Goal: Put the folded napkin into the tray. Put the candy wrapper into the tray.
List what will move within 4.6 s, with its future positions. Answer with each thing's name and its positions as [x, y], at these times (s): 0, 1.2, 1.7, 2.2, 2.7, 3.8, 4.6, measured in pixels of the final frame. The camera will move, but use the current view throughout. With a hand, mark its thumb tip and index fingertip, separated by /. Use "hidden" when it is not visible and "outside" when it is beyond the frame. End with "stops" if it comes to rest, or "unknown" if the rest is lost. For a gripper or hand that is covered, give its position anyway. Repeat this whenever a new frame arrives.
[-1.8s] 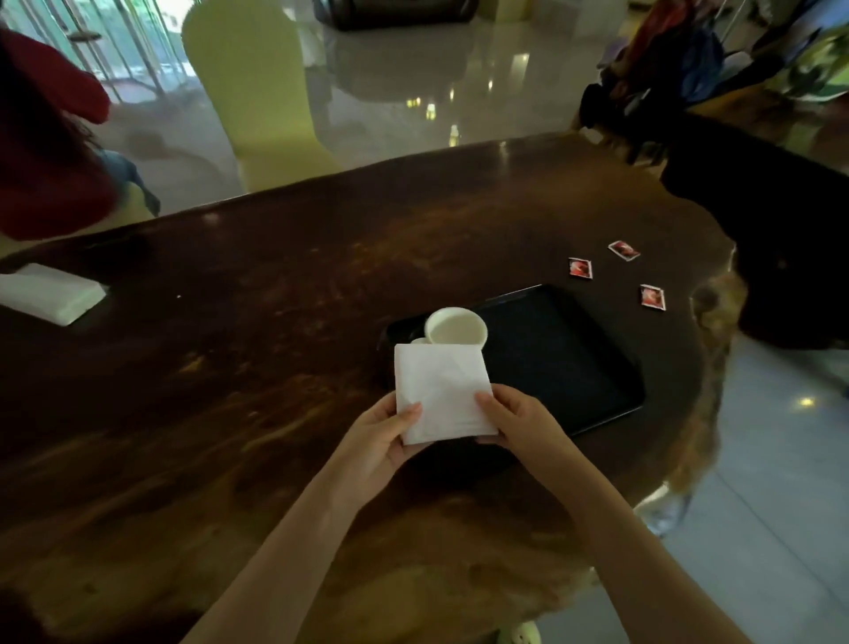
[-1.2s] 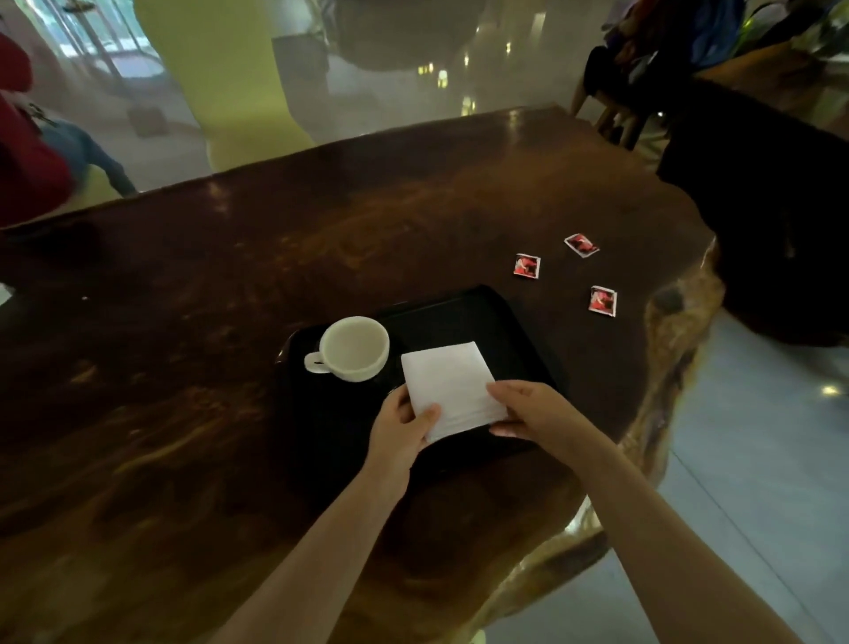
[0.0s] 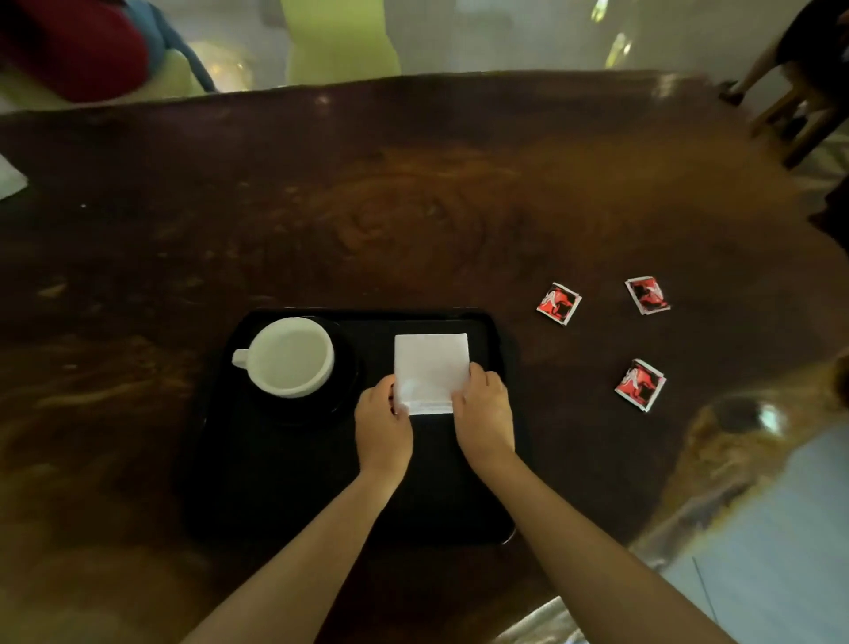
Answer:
red candy wrapper: [558, 303] [563, 304] [550, 307] [580, 337] [576, 346] [530, 345] [343, 481]
red candy wrapper: [641, 385] [641, 385] [632, 387] [641, 367] [596, 346] [553, 332] [350, 485]
red candy wrapper: [647, 295] [647, 295] [647, 295] [647, 295] [647, 295] [585, 326] [365, 479]
left hand: [400, 397]/[393, 373] [562, 314]/[558, 288] [563, 311]/[552, 284] [600, 341]/[598, 324] [596, 343]/[599, 335] [558, 328]/[558, 320] [337, 470]/[357, 471]
right hand: [460, 387]/[468, 368] [647, 361]/[659, 337] [640, 393]/[655, 365] [648, 371]/[653, 356] [611, 336]/[622, 324] [596, 313]/[584, 280] [358, 462]/[363, 438]

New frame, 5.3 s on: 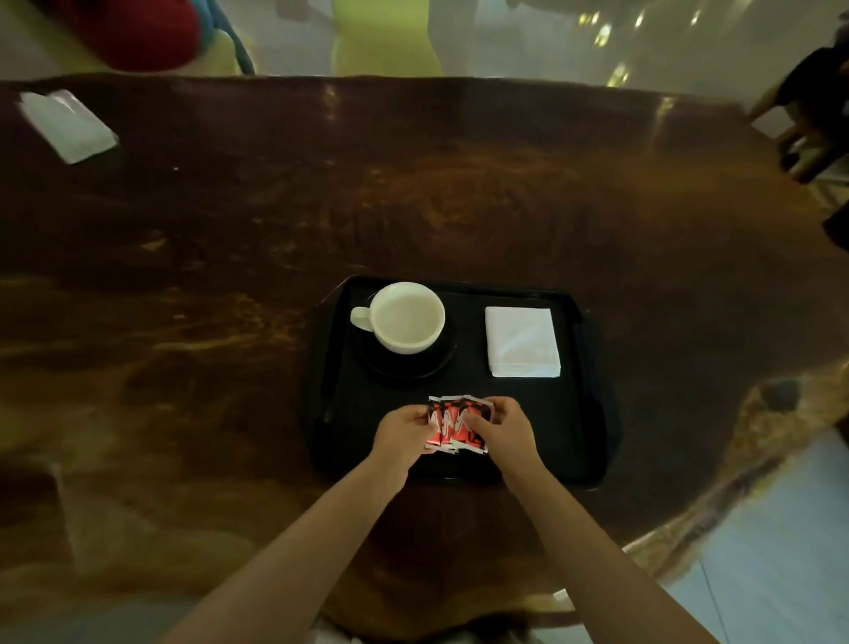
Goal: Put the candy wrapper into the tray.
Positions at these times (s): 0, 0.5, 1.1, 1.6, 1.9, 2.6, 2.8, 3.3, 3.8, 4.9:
red candy wrapper: [436, 424] [427, 429] [419, 423] [417, 421] [417, 422] [443, 427] hidden hidden hidden [419, 425]
left hand: [434, 426]/[437, 412] [424, 430]/[416, 401] [411, 426]/[403, 400] [406, 424]/[397, 399] [408, 423]/[399, 398] [451, 445]/[444, 392] [446, 442]/[444, 394] [446, 441]/[444, 394] [445, 441]/[444, 394] [427, 443]/[422, 389]
right hand: [465, 413]/[479, 404] [460, 416]/[474, 389] [466, 409]/[489, 380] [449, 443]/[455, 392] [444, 446]/[452, 395] [470, 447]/[473, 390] [474, 443]/[480, 390] [477, 445]/[481, 392] [476, 445]/[480, 390] [465, 445]/[465, 389]

